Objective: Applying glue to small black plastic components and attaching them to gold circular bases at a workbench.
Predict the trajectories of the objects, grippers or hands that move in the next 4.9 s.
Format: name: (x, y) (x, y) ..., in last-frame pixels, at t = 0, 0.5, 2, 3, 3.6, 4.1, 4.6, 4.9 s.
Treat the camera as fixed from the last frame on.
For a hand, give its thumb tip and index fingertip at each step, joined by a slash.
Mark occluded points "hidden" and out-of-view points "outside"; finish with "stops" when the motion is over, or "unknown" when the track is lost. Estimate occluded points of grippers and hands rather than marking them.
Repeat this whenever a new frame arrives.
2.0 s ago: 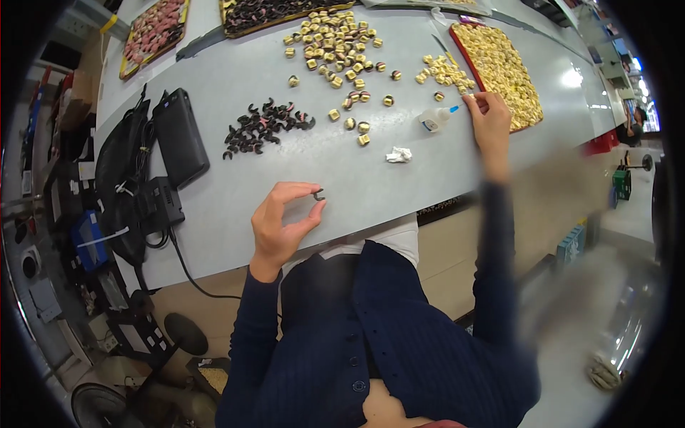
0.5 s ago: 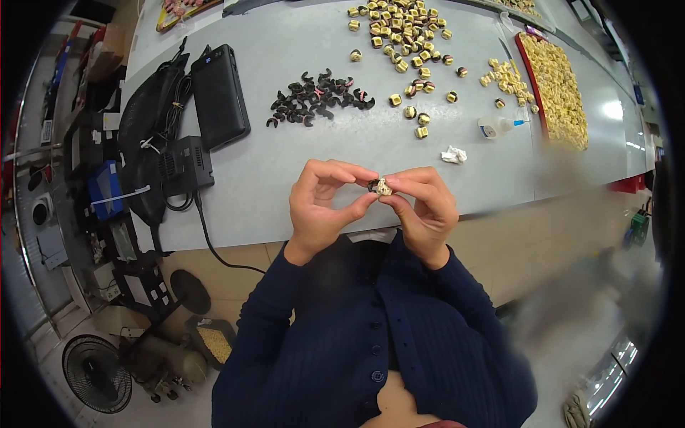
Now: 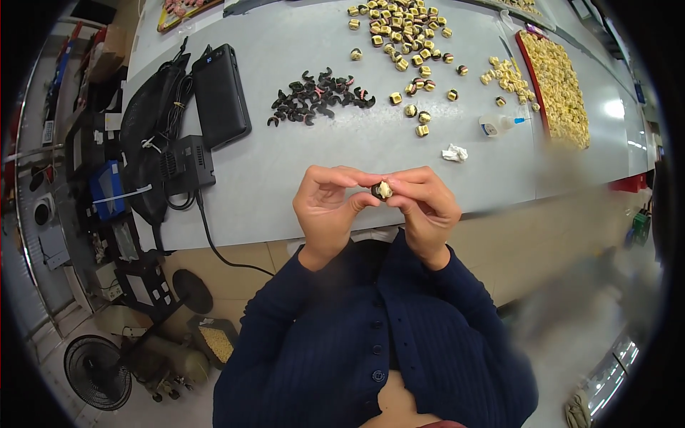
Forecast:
black C-shaped plastic piece: (376, 190) (388, 198) (450, 163) hidden hidden hidden hidden hidden
small gold base: (385, 189) (396, 203) (449, 170) hidden hidden hidden hidden hidden
heap of assembled gold and black pieces: (405, 36) (405, 36) (405, 36) (404, 29) (415, 26) (392, 13) (403, 13) (397, 22)
left hand: (378, 197)/(353, 182) (387, 204)/(386, 190) (337, 190)/(340, 178) (351, 192)/(354, 181) (361, 214)/(362, 201) (359, 204)/(360, 193) (338, 170)/(344, 156) (326, 150)/(331, 134)
right hand: (383, 197)/(389, 182) (394, 207)/(404, 198) (449, 174)/(438, 150) (414, 123)/(454, 81) (410, 74)/(445, 39) (374, 31)/outside (321, 25)/outside (420, 225)/(402, 229)

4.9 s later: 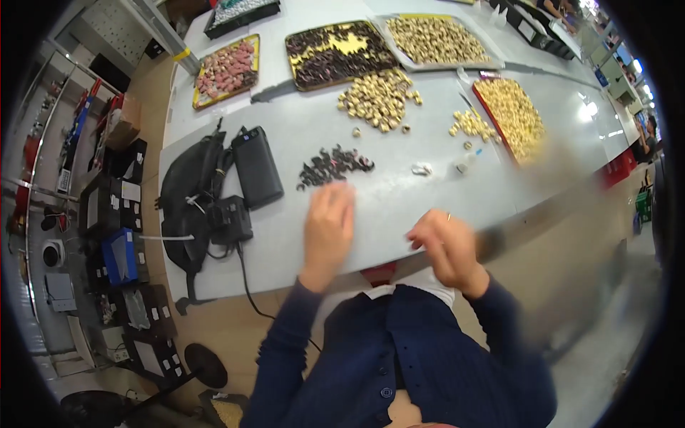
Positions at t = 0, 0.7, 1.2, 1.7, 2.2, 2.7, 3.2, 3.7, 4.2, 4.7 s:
glue bottle with blue needle tip: (464, 164) (464, 164) (461, 154) (501, 156) (500, 158) (506, 160) (484, 169) (441, 191) (421, 206) (415, 207)
left hand: (342, 204)/(344, 191) (328, 187)/(330, 182) (325, 184)/(321, 177) (340, 196)/(341, 191) (358, 212)/(364, 204) (368, 220)/(368, 208) (365, 226)/(361, 196) (368, 231)/(360, 202) (370, 235)/(360, 208) (368, 237)/(359, 211)
right hand: (418, 235)/(406, 242) (515, 195)/(517, 179) (454, 156)/(460, 142) (497, 156)/(508, 144) (448, 133)/(449, 117) (501, 160)/(522, 151) (481, 171)/(486, 144) (446, 185)/(447, 173) (416, 199)/(427, 192) (408, 201)/(421, 194)

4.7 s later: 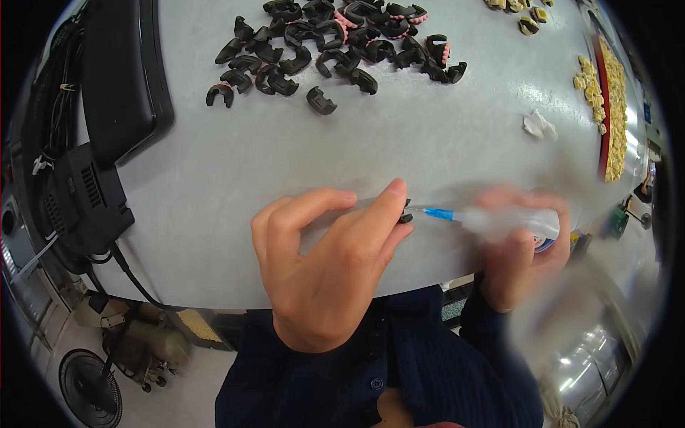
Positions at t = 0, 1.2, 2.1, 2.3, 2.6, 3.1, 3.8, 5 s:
glue bottle with blue needle tip: (512, 224) (527, 224) (536, 217) (528, 218) (513, 225) (469, 265) (457, 265) (531, 183)
black C-shaped plastic piece: (405, 212) (400, 212) (406, 198) stops
black C-shaped plastic piece: (320, 102) (320, 102) (327, 180) (328, 196) (330, 218) (340, 232) (340, 235) (354, 238)
left hand: (382, 225)/(386, 190) (368, 226)/(376, 188) (313, 162)/(325, 141) (323, 224)/(340, 204) (325, 239)/(338, 214) (327, 242)/(336, 214) (331, 244)/(330, 219) (350, 262)/(352, 250)
right hand: (520, 228)/(524, 191) (541, 227)/(537, 192) (559, 219)/(552, 187) (546, 214)/(543, 186) (522, 221)/(526, 193) (452, 264)/(484, 227) (419, 265)/(462, 234) (522, 194)/(565, 176)

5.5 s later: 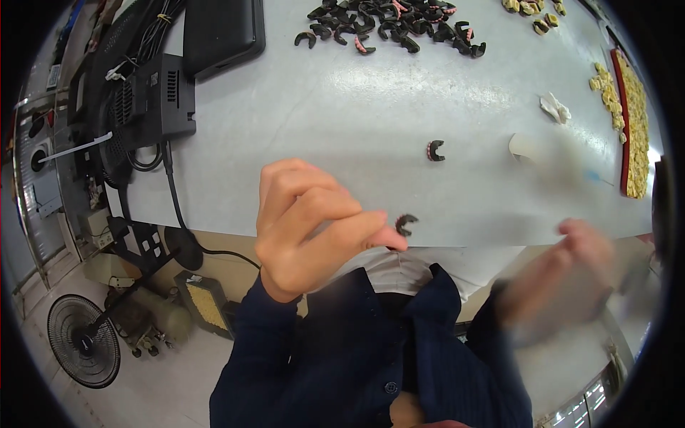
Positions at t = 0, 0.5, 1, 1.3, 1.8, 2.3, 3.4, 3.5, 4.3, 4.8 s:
black C-shaped plastic piece: (405, 225) (404, 254) (414, 254) (417, 254) (422, 253) (410, 266) (414, 259) (414, 259) (372, 255) hidden
left hand: (396, 239)/(380, 209) (394, 270)/(381, 245) (390, 269)/(373, 253) (384, 281)/(365, 259) (398, 271)/(400, 241) (394, 276)/(403, 244) (391, 255)/(401, 238) (389, 256)/(400, 238) (361, 249)/(348, 235) (306, 207)/(256, 160)
right hand: (524, 246)/(564, 233) (413, 255)/(405, 238) (417, 249)/(411, 236) (449, 230)/(444, 213) (429, 249)/(437, 225) (413, 258)/(434, 236) (421, 248)/(435, 226) (420, 249)/(435, 226) (376, 243)/(392, 200) unknown

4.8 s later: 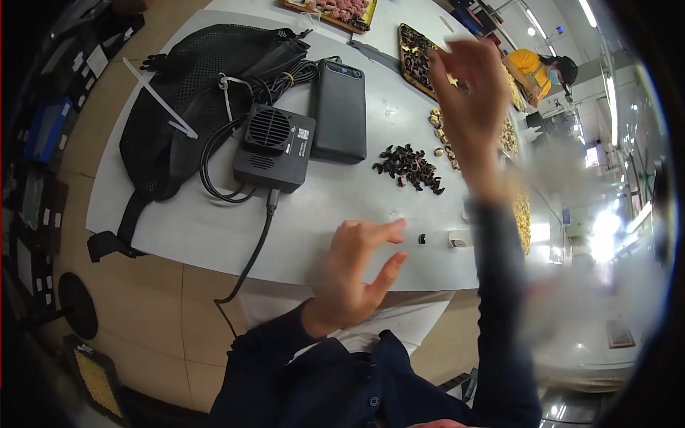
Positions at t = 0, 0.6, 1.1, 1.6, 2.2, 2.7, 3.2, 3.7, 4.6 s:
glue bottle with blue needle tip: (460, 239) (460, 239) (460, 239) (460, 239) (454, 238) (462, 238) (471, 238) (481, 240) (464, 260)
black C-shaped plastic piece: hidden hidden hidden hidden hidden hidden (403, 273) (418, 261) (421, 261)
left hand: (400, 256)/(399, 224) (422, 272)/(417, 244) (410, 267)/(411, 247) (385, 256)/(383, 254) (402, 244)/(413, 224) (404, 192)/(409, 185) (395, 275)/(402, 266) (405, 273)/(421, 250) (403, 274)/(420, 243)
right hand: (427, 62)/(446, 49) (371, 14)/(369, 6) (388, 10)/outside (576, 173)/(587, 163) (445, 244)/(455, 223) (453, 244)/(463, 225) (472, 239)/(471, 219) (480, 242)/(485, 234) (456, 264)/(467, 249)

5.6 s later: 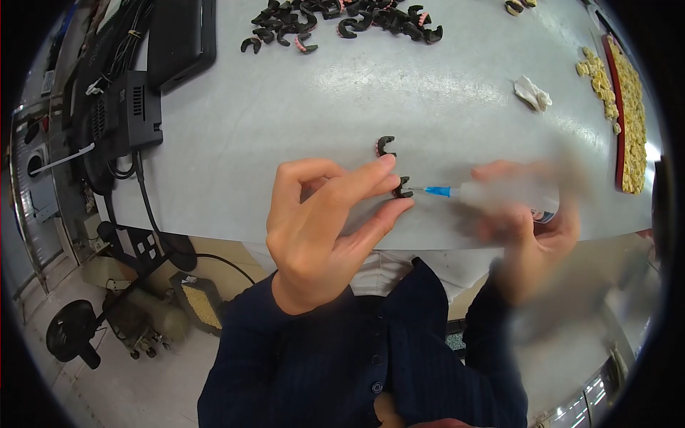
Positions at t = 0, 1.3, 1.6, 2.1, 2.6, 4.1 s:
glue bottle with blue needle tip: (510, 198) (566, 143) (567, 148) (572, 157) stops
black C-shaped plastic piece: (402, 187) (395, 176) (391, 170) (384, 168) (388, 176) (501, 261)
left hand: (390, 202)/(386, 155) (379, 185)/(382, 151) (375, 180)/(380, 148) (373, 176)/(374, 146) (375, 180)/(379, 155) (490, 262)/(508, 236)
right hand: (494, 196)/(524, 169) (528, 142)/(561, 115) (533, 139)/(557, 124) (596, 110)/(613, 106) (599, 107)/(603, 103) (511, 260)/(515, 234)

